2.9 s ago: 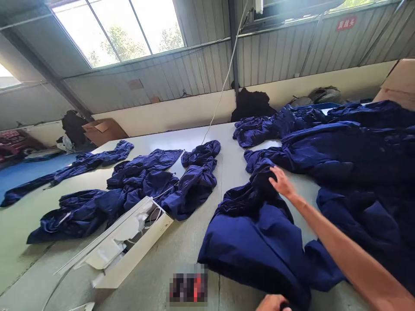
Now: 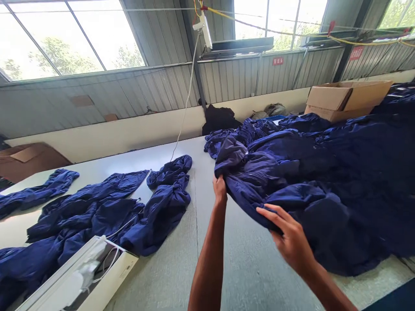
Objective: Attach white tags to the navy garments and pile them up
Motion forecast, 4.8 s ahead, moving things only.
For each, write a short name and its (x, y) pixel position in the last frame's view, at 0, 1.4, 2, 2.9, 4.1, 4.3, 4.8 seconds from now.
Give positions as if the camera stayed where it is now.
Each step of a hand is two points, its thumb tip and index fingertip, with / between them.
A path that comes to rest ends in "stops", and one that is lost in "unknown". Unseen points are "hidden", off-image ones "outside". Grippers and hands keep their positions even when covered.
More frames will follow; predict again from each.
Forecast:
navy hooded jacket: (266, 183) (242, 247) (243, 246) (237, 235) (254, 260) (257, 266) (261, 268)
left hand: (222, 173)/(224, 172) (226, 273)/(223, 259) (198, 244)/(200, 233) (210, 220)/(207, 213) (222, 247)/(225, 242) (224, 248)/(227, 246) (226, 251)/(227, 250)
right hand: (272, 228)/(256, 211) (249, 254)/(245, 240) (257, 267)/(256, 258) (219, 206)/(214, 204) (236, 251)/(228, 238) (240, 258)/(230, 243) (242, 263)/(232, 246)

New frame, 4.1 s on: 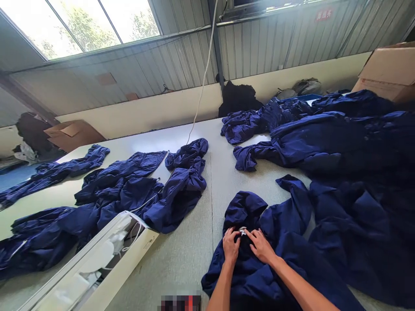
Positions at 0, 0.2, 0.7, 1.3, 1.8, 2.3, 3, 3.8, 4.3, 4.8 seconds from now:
navy hooded jacket: (272, 259) (276, 265) (279, 268) (278, 269) (271, 261) (261, 242) (255, 241) (247, 256) (246, 254) (254, 258)
left hand: (238, 239)/(241, 233) (239, 240)/(242, 238) (242, 244)/(243, 242) (243, 247)/(244, 245) (258, 288)/(254, 266) (242, 236)/(248, 227) (249, 289)/(249, 267) (217, 271)/(221, 289) (220, 266)/(222, 243) (218, 269)/(216, 255)
right hand: (253, 245)/(244, 231) (257, 253)/(247, 236) (258, 259)/(249, 240) (258, 260)/(249, 248) (257, 256)/(248, 247) (298, 195)/(297, 191) (286, 190)/(285, 192) (272, 284)/(258, 264) (267, 267)/(259, 253) (274, 221)/(269, 215)

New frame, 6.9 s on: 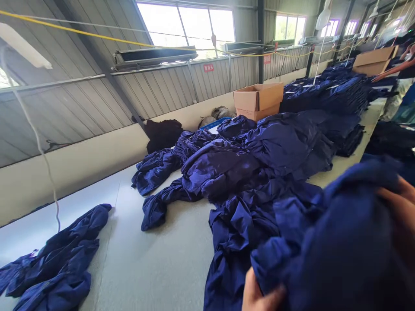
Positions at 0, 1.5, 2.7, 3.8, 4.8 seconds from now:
navy hooded jacket: (337, 251) (253, 247) (247, 253) stops
navy hooded jacket: (52, 281) (52, 281) (52, 281) outside hidden
left hand: (276, 287)/(264, 261) (244, 309)/(237, 288) outside unknown
right hand: (370, 196)/(370, 179) (244, 228)/(241, 222) outside outside outside

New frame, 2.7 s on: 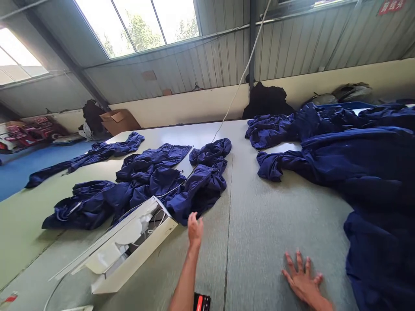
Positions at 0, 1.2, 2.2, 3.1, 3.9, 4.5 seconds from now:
navy hooded jacket: (200, 190) (270, 268) outside (292, 289) (301, 222) (310, 250)
right hand: (283, 271)/(286, 256) (278, 273)/(279, 252) (321, 279)/(318, 257) (325, 257)/(317, 248) (310, 282)/(296, 256) (299, 299)/(291, 289)

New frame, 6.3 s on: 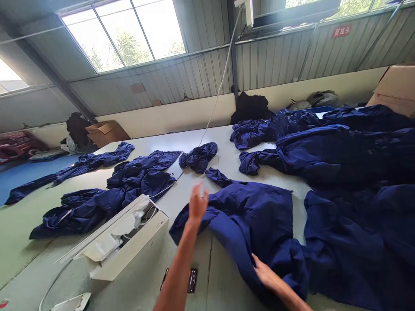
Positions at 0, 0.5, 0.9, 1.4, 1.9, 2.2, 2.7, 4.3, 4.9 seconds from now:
navy hooded jacket: (253, 225) (251, 230) (250, 222) (248, 232) (250, 240) (251, 244) (248, 245) (258, 253) (259, 256)
left hand: (207, 189)/(204, 181) (243, 274)/(246, 253) (215, 222)/(221, 218) (240, 274)/(249, 261) (232, 244)/(238, 240) (235, 226)/(234, 217) (220, 243)/(222, 242) (239, 251)/(240, 245) (238, 264)/(238, 252)
right hand: (249, 264)/(249, 254) (272, 237)/(269, 228) (265, 256)/(262, 243) (269, 247)/(261, 236) (254, 279)/(256, 283) (236, 216)/(236, 219) (233, 201)/(231, 197) unknown

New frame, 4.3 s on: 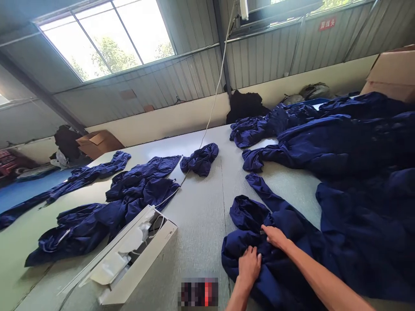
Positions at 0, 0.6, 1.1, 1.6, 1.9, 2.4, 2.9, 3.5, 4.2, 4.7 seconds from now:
navy hooded jacket: (279, 255) (281, 258) (280, 260) (279, 257) (283, 258) (297, 266) (296, 269) (297, 269) (290, 264) (282, 245)
left hand: (259, 256)/(258, 249) (260, 269)/(257, 256) (261, 274)/(257, 259) (261, 274)/(256, 259) (263, 253)/(264, 249) (275, 243)/(279, 253) (282, 253)/(284, 265) (277, 252)/(282, 262) (273, 241)/(276, 249) (277, 279)/(274, 256)

